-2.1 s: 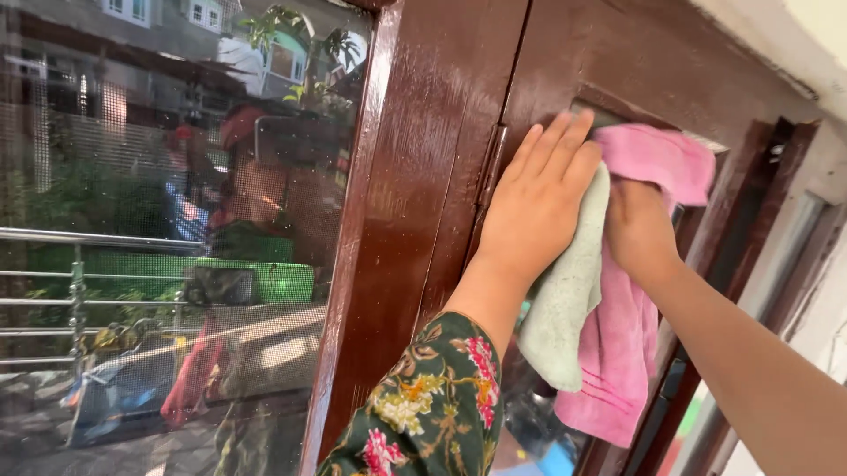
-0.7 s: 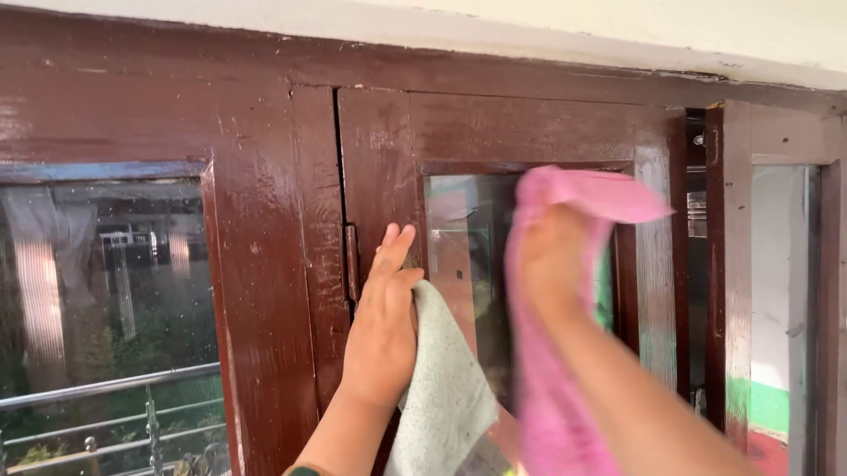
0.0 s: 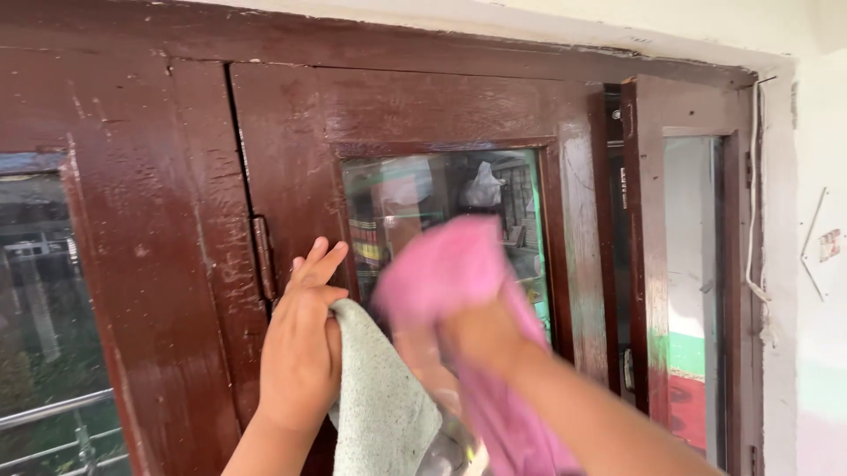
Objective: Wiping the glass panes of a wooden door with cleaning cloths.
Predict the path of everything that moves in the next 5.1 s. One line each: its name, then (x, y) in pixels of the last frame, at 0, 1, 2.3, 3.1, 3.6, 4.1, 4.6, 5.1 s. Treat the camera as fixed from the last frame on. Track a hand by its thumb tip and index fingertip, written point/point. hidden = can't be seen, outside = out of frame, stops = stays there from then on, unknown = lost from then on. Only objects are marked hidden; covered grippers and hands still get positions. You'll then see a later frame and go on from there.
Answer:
pale green cloth: (379, 399) (382, 405) (385, 395) (388, 397) (381, 411) (363, 446) (353, 434) (360, 430)
pink striped towel: (470, 311) (524, 365) (468, 296) (513, 331) (473, 307) (536, 311) (417, 293) (421, 302)
left hand: (325, 305)/(339, 297) (327, 304)/(340, 298) (348, 302)/(353, 297) (341, 308)/(351, 299) (346, 309)/(352, 300) (338, 350)/(333, 349) stops
right hand: (442, 319)/(431, 283) (507, 333)/(517, 299) (424, 208)/(436, 172) (478, 315)/(470, 297) (433, 221)/(435, 189) (495, 259)/(493, 238) (381, 226)/(396, 195) (402, 214)/(403, 180)

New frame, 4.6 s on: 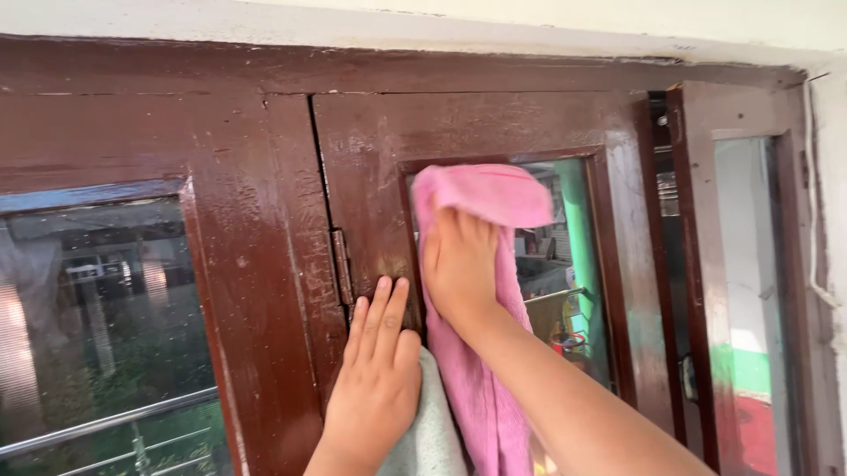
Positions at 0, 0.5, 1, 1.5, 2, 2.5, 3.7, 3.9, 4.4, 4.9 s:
pale green cloth: (430, 430) (435, 427) (439, 427) (444, 421) (442, 432) (438, 442) (438, 415) (441, 416) (441, 452) outside
pink striped towel: (476, 297) (481, 305) (495, 322) (509, 301) (511, 329) (520, 359) (577, 312) (584, 317) (515, 376) outside
left hand: (411, 351)/(407, 354) (412, 351)/(408, 353) (414, 352)/(409, 350) (416, 350)/(411, 348) (417, 353)/(413, 351) (417, 351)/(414, 348) (408, 355)/(403, 357) (412, 353)/(407, 354) (412, 351)/(413, 349) (393, 440)/(401, 436)
right hand: (440, 234)/(452, 205) (461, 222)/(461, 190) (449, 250)/(436, 224) (485, 231)/(477, 209) (451, 256)/(439, 230) (457, 277)/(439, 249) (549, 210)/(544, 175) (567, 207)/(571, 174) (452, 286)/(441, 255) (518, 434)/(508, 411)

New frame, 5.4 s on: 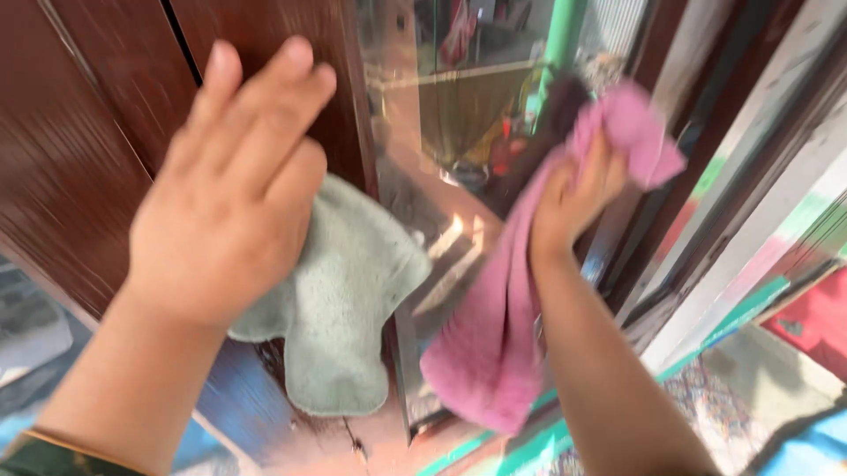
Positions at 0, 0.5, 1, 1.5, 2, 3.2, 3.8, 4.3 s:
pale green cloth: (341, 291) (341, 304) (330, 315) (347, 337) (453, 391) (438, 204) (443, 353) (434, 189)
pink striped towel: (523, 271) (455, 213) (458, 415) (485, 393) (556, 357) (670, 322) (648, 342) (670, 330)
left hand: (295, 159)/(301, 170) (297, 177)/(292, 175) (295, 198)/(295, 182) (320, 185)/(320, 182) (380, 300)/(394, 266) (463, 237)/(466, 194) (462, 372)/(471, 342) (552, 190)/(555, 178)
right hand: (568, 163)/(596, 127) (431, 198)/(438, 156) (480, 343)/(507, 321) (504, 325)/(515, 298) (566, 284)/(578, 246) (681, 269)/(679, 234) (650, 300)/(646, 268) (695, 287)/(694, 253)

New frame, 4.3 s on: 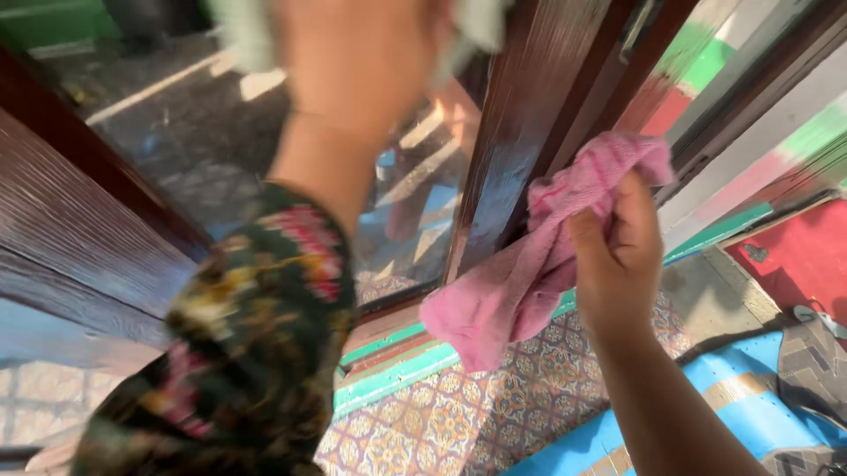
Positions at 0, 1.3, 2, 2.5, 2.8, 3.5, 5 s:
pale green cloth: (251, 29) (175, 299) outside outside (31, 195) (175, 291) (200, 306)
pink striped towel: (536, 258) hidden (321, 277) (318, 192) (365, 252) (425, 240) (365, 309)
left hand: (439, 52)/(447, 33) (234, 339)/(266, 305) outside (38, 233)/(51, 179) (67, 248)/(94, 202) (206, 312)/(216, 283) (220, 361)/(241, 326)

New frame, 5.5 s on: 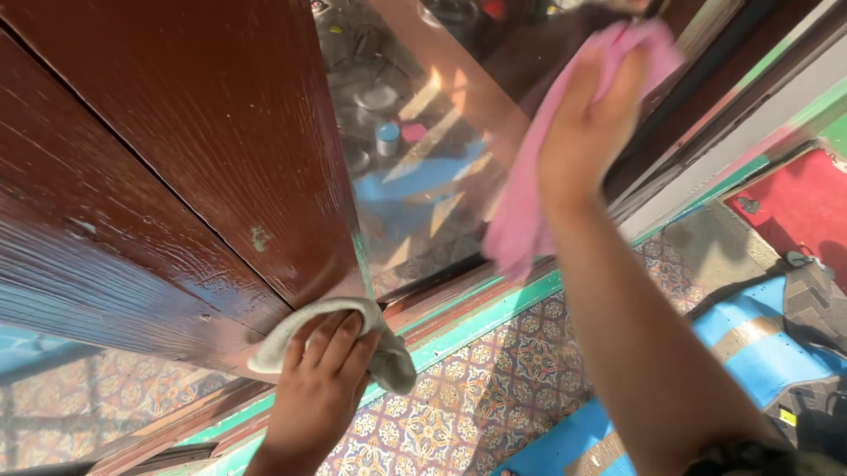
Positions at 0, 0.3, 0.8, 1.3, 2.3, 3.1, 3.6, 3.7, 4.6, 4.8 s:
pale green cloth: (347, 331) (363, 366) (344, 366) (347, 335) (329, 368) hidden hidden hidden hidden hidden
pink striped towel: (556, 145) (536, 204) (409, 326) (394, 170) (448, 341) (667, 292) (653, 257) (653, 267) (578, 248) (474, 309)
left hand: (370, 366)/(374, 330) (360, 392)/(362, 353) (334, 392)/(335, 350) (322, 355)/(326, 310) (307, 384)/(302, 334) (549, 406)/(536, 295) (677, 269)/(621, 169) (670, 253)/(604, 178) (580, 169)/(537, 30) (503, 161)/(377, 93)
right hand: (579, 81)/(596, 64) (533, 184)/(555, 178) (409, 290)/(410, 289) outside (440, 280)/(442, 287) (799, 160)/(742, 156) outside/(817, 9) outside (647, 161)/(625, 66) (557, 160)/(562, 87)

